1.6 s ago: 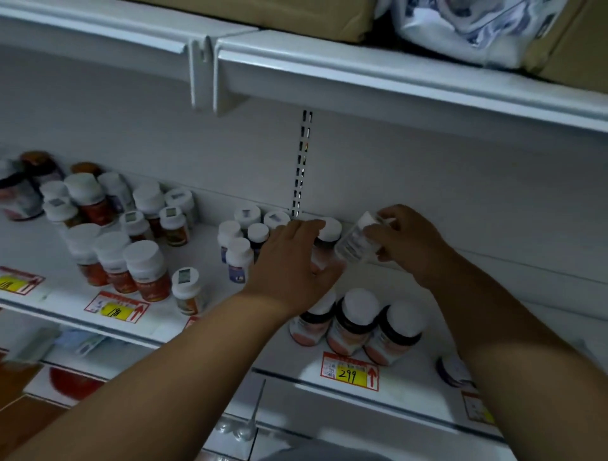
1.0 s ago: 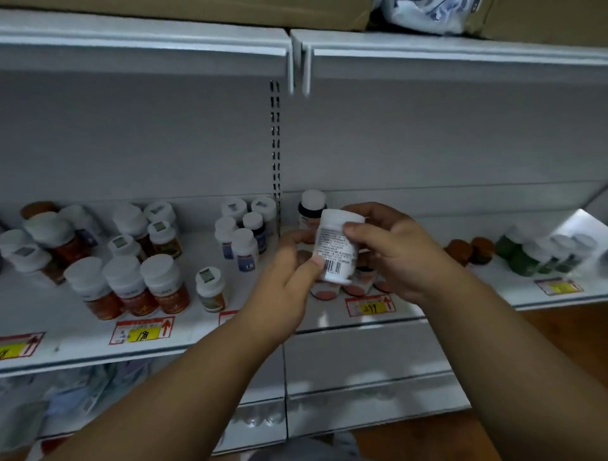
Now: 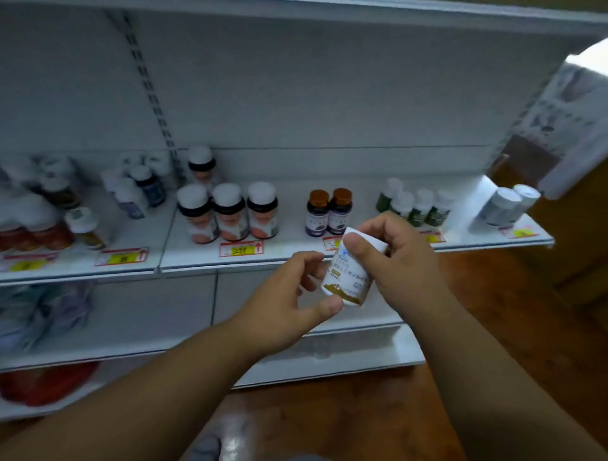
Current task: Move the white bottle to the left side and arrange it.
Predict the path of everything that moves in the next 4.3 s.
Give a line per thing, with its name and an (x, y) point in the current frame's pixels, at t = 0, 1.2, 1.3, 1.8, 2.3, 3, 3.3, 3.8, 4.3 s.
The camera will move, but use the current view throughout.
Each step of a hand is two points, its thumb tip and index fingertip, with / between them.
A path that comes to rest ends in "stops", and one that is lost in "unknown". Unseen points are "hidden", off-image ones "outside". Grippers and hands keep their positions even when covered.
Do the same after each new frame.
white bottle with gold-trimmed label: (353, 267) outside outside outside outside outside stops
left hand: (342, 298)/(329, 254) outside outside outside outside outside outside outside (52, 231)/(70, 205)
right hand: (348, 234)/(355, 238) outside outside outside outside outside outside outside (46, 195)/(57, 188)

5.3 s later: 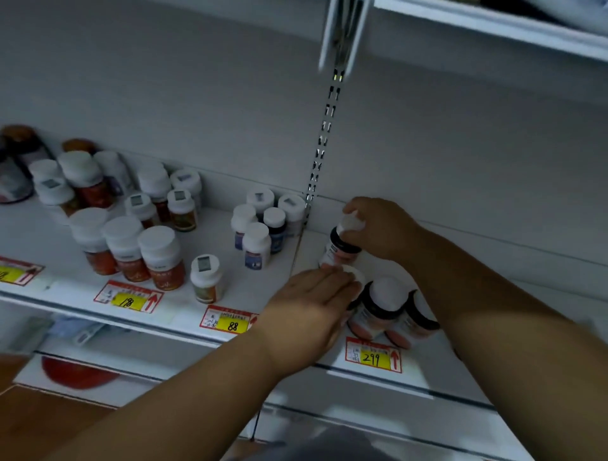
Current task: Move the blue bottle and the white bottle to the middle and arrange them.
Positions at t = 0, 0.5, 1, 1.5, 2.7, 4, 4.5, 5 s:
dark bottle with pink label and white cap: (343, 243) (347, 255) (350, 258) stops
small white bottle with blue-purple label: (257, 246) (257, 246) (257, 246) (239, 234) outside outside stops
small white bottle with blue-purple label: (243, 225) (243, 225) (243, 225) (243, 225) (243, 225) (243, 225) (234, 233) (167, 177)
left hand: (338, 312)/(353, 286) (332, 320)/(352, 285) (271, 296)/(280, 262) (180, 266)/(190, 233) outside (113, 240)/(125, 206) (165, 247)/(170, 219) (102, 210)/(117, 177)
right hand: (342, 234)/(343, 213) (341, 252)/(341, 230) (279, 238)/(287, 232) (246, 211)/(252, 208) outside (224, 207)/(230, 190) (231, 228)/(243, 210) (179, 159)/(177, 154)

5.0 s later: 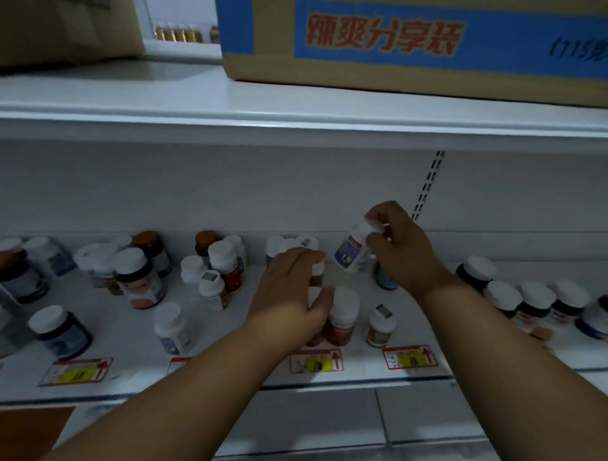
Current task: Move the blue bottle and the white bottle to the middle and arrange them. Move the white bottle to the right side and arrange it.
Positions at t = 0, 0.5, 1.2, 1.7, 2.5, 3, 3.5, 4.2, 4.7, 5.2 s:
small white bottle with blue-purple label: (355, 246) (209, 307) (200, 326) stops
dark blue bottle with white cap: (385, 276) (385, 276) (385, 276) (385, 276) (387, 273) (316, 275) (98, 328) (98, 327) (92, 326) (92, 326)
left hand: (330, 286)/(322, 257) (176, 329)/(179, 297) (166, 336)/(166, 293) (236, 314)/(233, 279) (381, 308)/(369, 280) (312, 301)/(287, 268) (57, 361)/(49, 328) (61, 342)/(73, 306) (104, 333)/(118, 293) (323, 285)/(322, 251)
right hand: (366, 230)/(369, 226) (204, 286)/(211, 278) (186, 323)/(196, 300) (259, 270)/(262, 262) (392, 268)/(388, 247) (313, 252)/(315, 246) (73, 318)/(91, 300) (77, 328)/(94, 310) (143, 292)/(147, 288) (360, 246)/(362, 231)

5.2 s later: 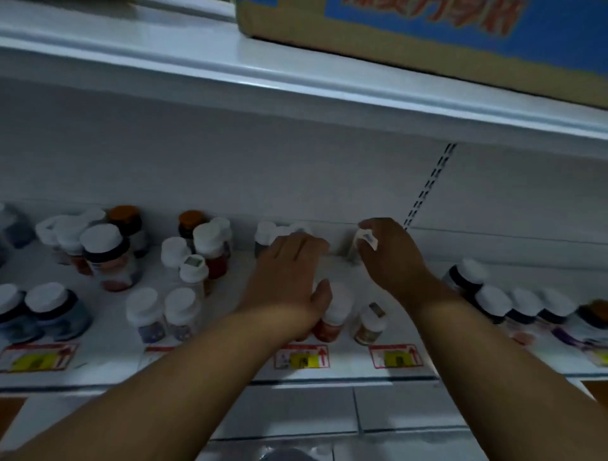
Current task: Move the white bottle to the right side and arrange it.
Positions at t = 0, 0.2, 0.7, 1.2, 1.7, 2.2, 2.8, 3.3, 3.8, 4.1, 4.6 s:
white bottle with black-printed label: (363, 244) (360, 248) (358, 243) (363, 270) (329, 339) (540, 422) outside outside outside outside outside
left hand: (325, 281)/(326, 244) (350, 283)/(347, 249) (359, 272)/(348, 234) (336, 269)/(349, 267) (294, 330)/(323, 337) outside/(525, 420) outside outside outside outside outside
right hand: (362, 240)/(363, 225) (363, 253)/(364, 238) (368, 235)/(376, 221) (379, 221)/(367, 235) (332, 285)/(339, 300) (586, 385)/(568, 388) outside outside outside outside outside

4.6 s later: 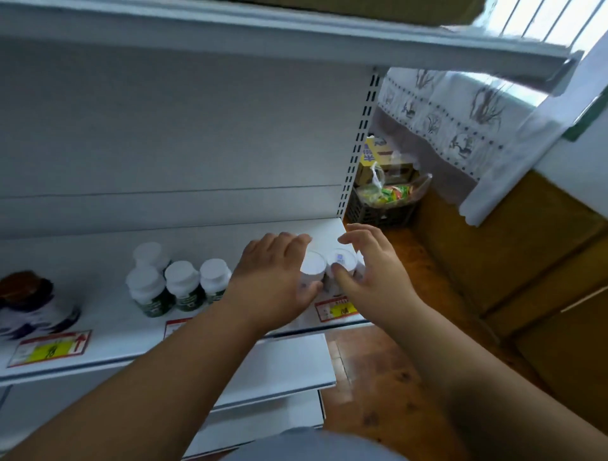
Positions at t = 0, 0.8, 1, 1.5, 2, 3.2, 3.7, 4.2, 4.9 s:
white bottle with black-printed label: outside outside outside outside outside outside (286, 274) (308, 223) (307, 243)
left hand: (321, 282)/(306, 234) outside outside outside outside outside (246, 293)/(245, 302) (315, 300)/(313, 268) (316, 292)/(317, 263)
right hand: (331, 266)/(336, 241) outside outside outside outside outside (299, 257)/(302, 240) (313, 223)/(312, 211) (300, 244)/(303, 238)

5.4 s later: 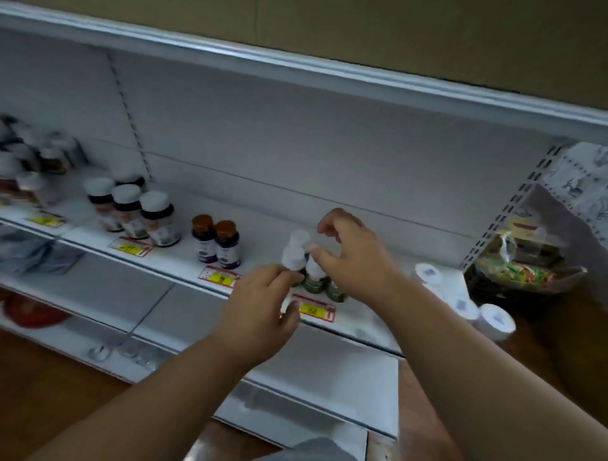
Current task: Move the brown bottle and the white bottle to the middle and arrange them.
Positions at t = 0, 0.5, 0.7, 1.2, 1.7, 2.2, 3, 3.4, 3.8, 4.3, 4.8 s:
small white-capped bottle with brown label: (53, 159) (53, 159) (53, 159) (53, 159) (48, 155) (48, 135) (67, 201) (63, 200) (58, 206) stops
small white-capped bottle with brown label: (16, 153) (16, 153) (16, 153) (16, 153) (16, 153) (16, 153) (16, 153) (16, 153) (5, 143) outside outside
left hand: (296, 303)/(297, 280) outside outside outside outside outside (17, 189)/(31, 176) (23, 188)/(37, 173) outside outside outside
right hand: (311, 247)/(317, 232) outside outside outside (33, 153)/(25, 143) (26, 117)/(45, 115) (40, 194)/(67, 179) (38, 196)/(68, 177) outside (17, 152)/(35, 148) outside

